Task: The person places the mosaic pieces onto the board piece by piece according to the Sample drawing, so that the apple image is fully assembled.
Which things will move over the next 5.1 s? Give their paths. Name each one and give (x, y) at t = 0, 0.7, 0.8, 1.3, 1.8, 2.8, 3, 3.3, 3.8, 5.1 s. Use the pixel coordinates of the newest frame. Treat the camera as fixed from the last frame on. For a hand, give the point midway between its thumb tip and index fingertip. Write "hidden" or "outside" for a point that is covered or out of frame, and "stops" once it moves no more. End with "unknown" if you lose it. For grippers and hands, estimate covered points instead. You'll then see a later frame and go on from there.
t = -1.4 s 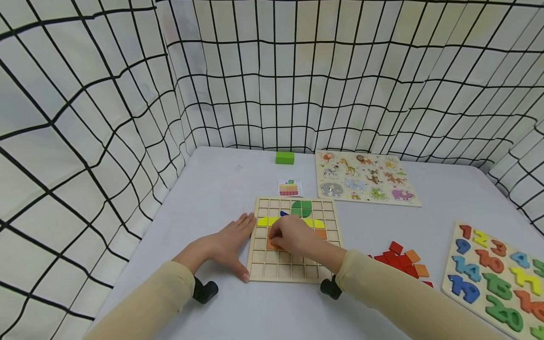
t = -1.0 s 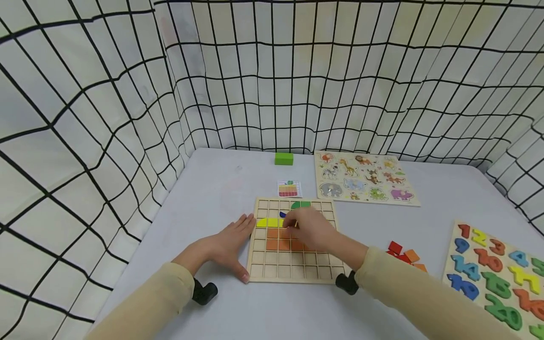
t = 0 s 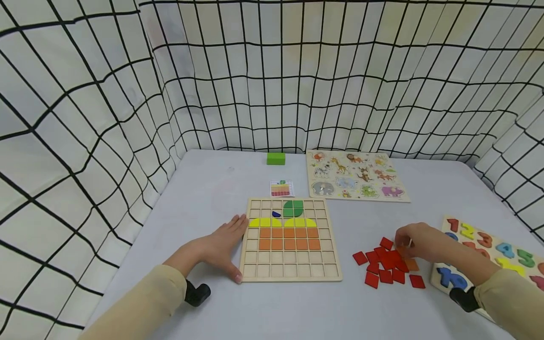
orange square tile: (405, 253) (330, 225) (310, 227) (254, 231) stops
orange square tile: (411, 265) (411, 265) (411, 265) (411, 265) (411, 265) (411, 265) (411, 265) (411, 264) (402, 240) (253, 244)
right hand: (386, 252) (321, 227) (301, 225) (244, 227) (242, 230) (349, 229) (392, 253) (395, 261) (386, 247) (240, 241)

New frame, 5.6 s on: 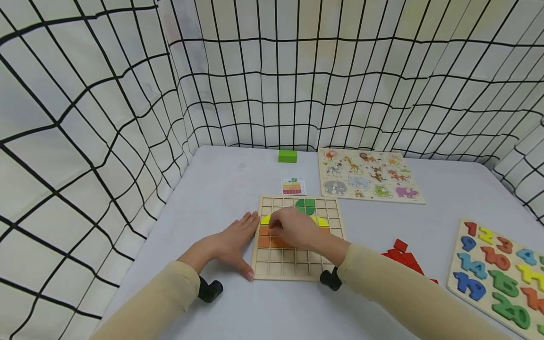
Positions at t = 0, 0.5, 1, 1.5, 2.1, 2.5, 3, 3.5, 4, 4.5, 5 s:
red square tile: (400, 245) (400, 245) (400, 245) (405, 243) (331, 236) (266, 249) (263, 254) stops
right hand: (261, 231) (345, 213) (385, 243) (389, 246) (321, 235) (258, 245) (253, 250) (257, 248) (357, 236) (393, 256) (392, 250)

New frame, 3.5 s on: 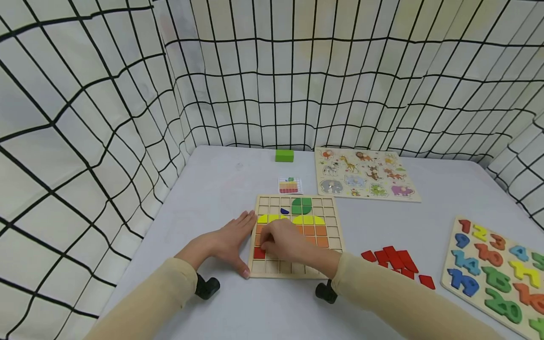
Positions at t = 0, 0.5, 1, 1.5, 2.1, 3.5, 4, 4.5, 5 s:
red square tile: (404, 257) (404, 257) (404, 255) (403, 247) (297, 248) (273, 253) stops
red square tile: (369, 256) (369, 256) (369, 256) (369, 256) (369, 256) (369, 256) (368, 255) (328, 241) (287, 251)
right hand: (253, 246) (352, 234) (387, 254) (386, 247) (286, 244) (320, 234) (351, 259) (316, 241) (274, 248)

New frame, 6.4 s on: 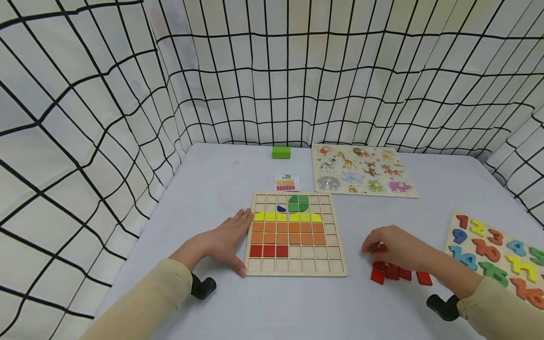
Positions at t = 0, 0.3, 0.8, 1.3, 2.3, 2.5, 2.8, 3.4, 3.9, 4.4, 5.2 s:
red square tile: (377, 276) (377, 275) (365, 269) (302, 248) (295, 252) stops
red square tile: (386, 248) (386, 248) (386, 248) (386, 248) (386, 248) (386, 248) (386, 248) (389, 246) (332, 244) (308, 251) (308, 252)
right hand: (351, 256) (360, 279) (348, 268) (291, 245) (310, 237) (348, 232) (373, 245) (374, 248) (320, 244) (296, 248) (331, 240)

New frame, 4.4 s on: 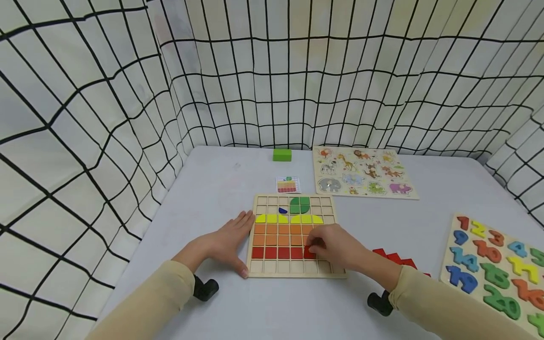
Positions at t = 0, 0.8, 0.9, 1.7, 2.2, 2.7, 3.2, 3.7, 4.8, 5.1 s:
red square tile: (379, 252) (379, 252) (379, 252) (380, 253) (325, 250) stops
red quarter-circle tile: (380, 266) (380, 266) (380, 266) (380, 266) (380, 266) (380, 266) (380, 266) (380, 264) (288, 251) (276, 250)
right hand: (297, 249) (332, 241) (346, 245) (363, 253) (315, 248) (311, 251) (358, 238) (365, 267) (272, 256) (262, 254)

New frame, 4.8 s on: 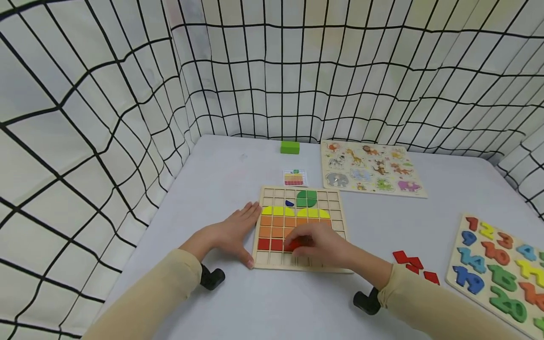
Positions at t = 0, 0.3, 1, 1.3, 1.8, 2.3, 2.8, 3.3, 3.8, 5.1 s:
red quarter-circle tile: (294, 245) (282, 243) (270, 247) (267, 247) (264, 255) (264, 249) (263, 253) stops
right hand: (278, 249) (267, 247) (258, 247) (259, 247) (253, 250) (253, 247) (253, 252) (252, 254) stops

